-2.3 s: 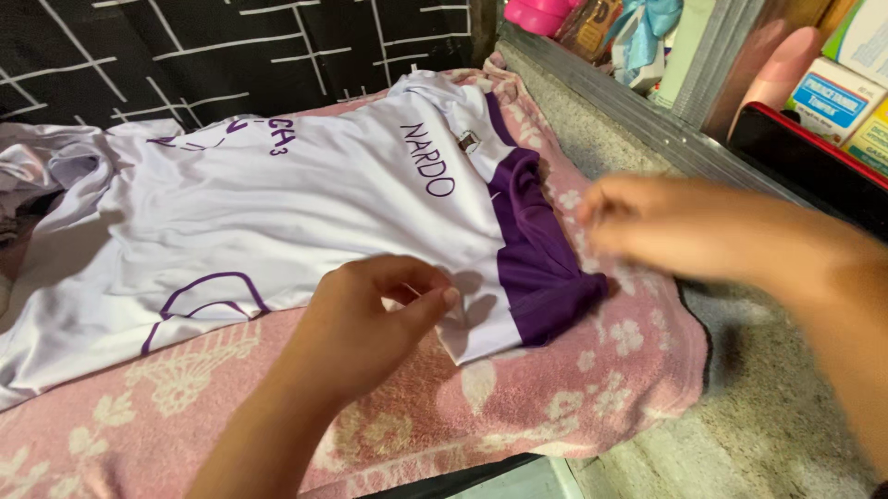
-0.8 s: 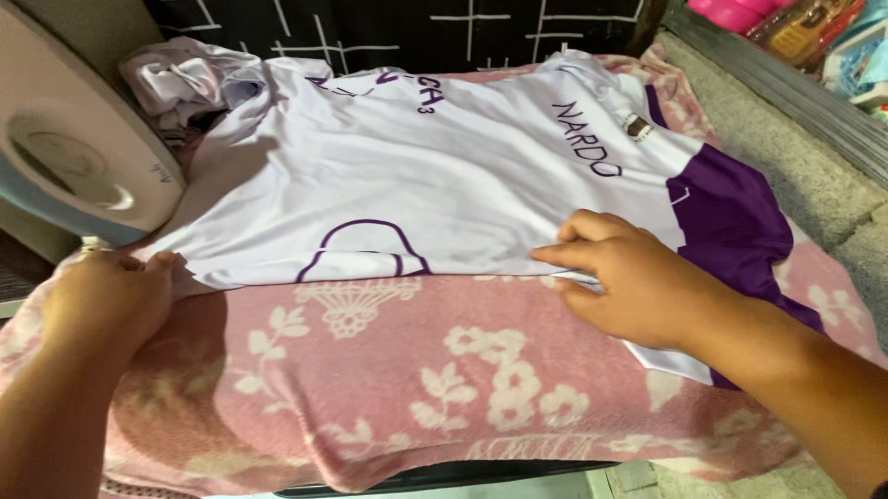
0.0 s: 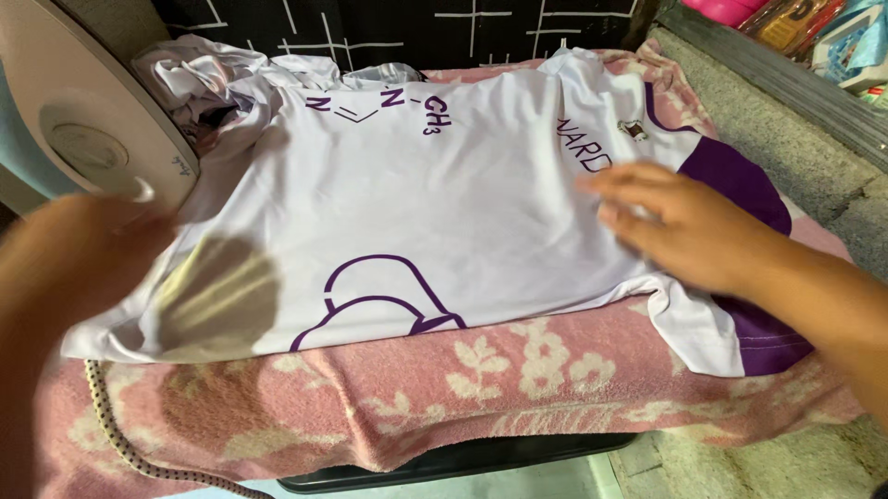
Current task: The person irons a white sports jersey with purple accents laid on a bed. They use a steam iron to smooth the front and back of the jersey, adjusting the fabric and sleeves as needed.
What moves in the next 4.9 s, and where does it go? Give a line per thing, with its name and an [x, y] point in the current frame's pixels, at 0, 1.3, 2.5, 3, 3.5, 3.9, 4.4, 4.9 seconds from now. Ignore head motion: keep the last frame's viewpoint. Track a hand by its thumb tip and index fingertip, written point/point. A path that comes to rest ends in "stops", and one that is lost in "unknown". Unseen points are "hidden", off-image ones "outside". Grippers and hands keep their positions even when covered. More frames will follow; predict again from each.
white jersey with purple accents: [437, 211] [435, 190] [406, 180] stops
steam iron with blue handle: [86, 139] [86, 139] [86, 139] [78, 120] [119, 153] [168, 222] [142, 231] [128, 247]
left hand: [194, 230]/[189, 224] [246, 137]/[220, 130] [89, 168]/[16, 183] [33, 119]/outside [11, 46]/outside [148, 158]/[111, 123] [115, 161]/[82, 98] [102, 188]/[53, 118]
right hand: [605, 215]/[584, 193] [609, 135]/[625, 104] [347, 302]/[330, 230] [166, 333]/[167, 260] [266, 293]/[272, 218] [374, 259]/[386, 192] [407, 268]/[416, 198] [406, 278]/[417, 203]

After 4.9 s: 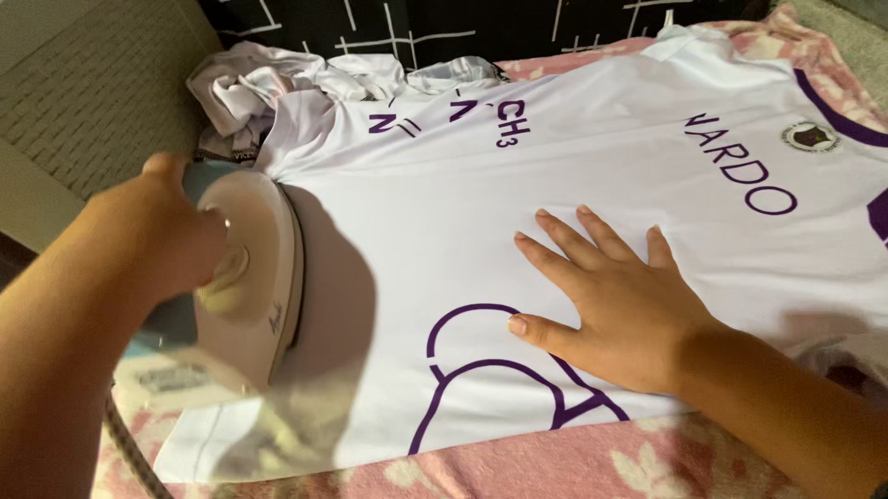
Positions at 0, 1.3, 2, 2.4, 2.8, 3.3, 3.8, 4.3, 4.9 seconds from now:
steam iron with blue handle: [225, 277] [284, 265] [255, 377] [436, 373] [283, 405] [313, 369] [478, 347] [403, 262] [359, 242]
left hand: [207, 228]/[161, 155] [311, 231]/[283, 196] [316, 305]/[285, 327] [524, 321]/[441, 351] [343, 347]/[297, 367] [394, 312]/[327, 344] [603, 290]/[478, 301] [490, 188]/[391, 222] [408, 183]/[339, 193]
right hand: [514, 327]/[521, 237] [538, 315]/[531, 233] [688, 351]/[667, 258] [686, 367]/[667, 262] [731, 326]/[711, 235] [741, 354]/[731, 252] [675, 251]/[667, 183] [581, 307]/[579, 216] [576, 325]/[558, 237]

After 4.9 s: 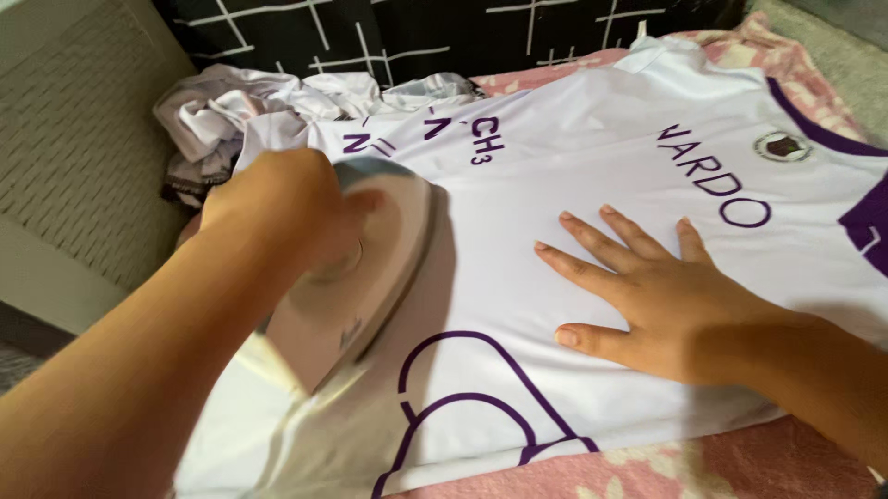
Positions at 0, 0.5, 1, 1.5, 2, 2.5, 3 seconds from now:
steam iron with blue handle: [336, 263] [247, 264] [211, 310] [346, 283] [398, 264] [453, 239] [517, 213]
left hand: [381, 201]/[314, 214] [279, 208]/[217, 224] [232, 242]/[165, 271] [387, 232]/[312, 241] [459, 225]/[382, 226] [520, 199]/[450, 190] [591, 174]/[518, 168]
right hand: [562, 337]/[541, 246] [571, 331]/[555, 245] [557, 324]/[532, 229] [582, 258]/[569, 200] [725, 208]/[730, 146] [723, 227]/[737, 145] [720, 232]/[739, 145]

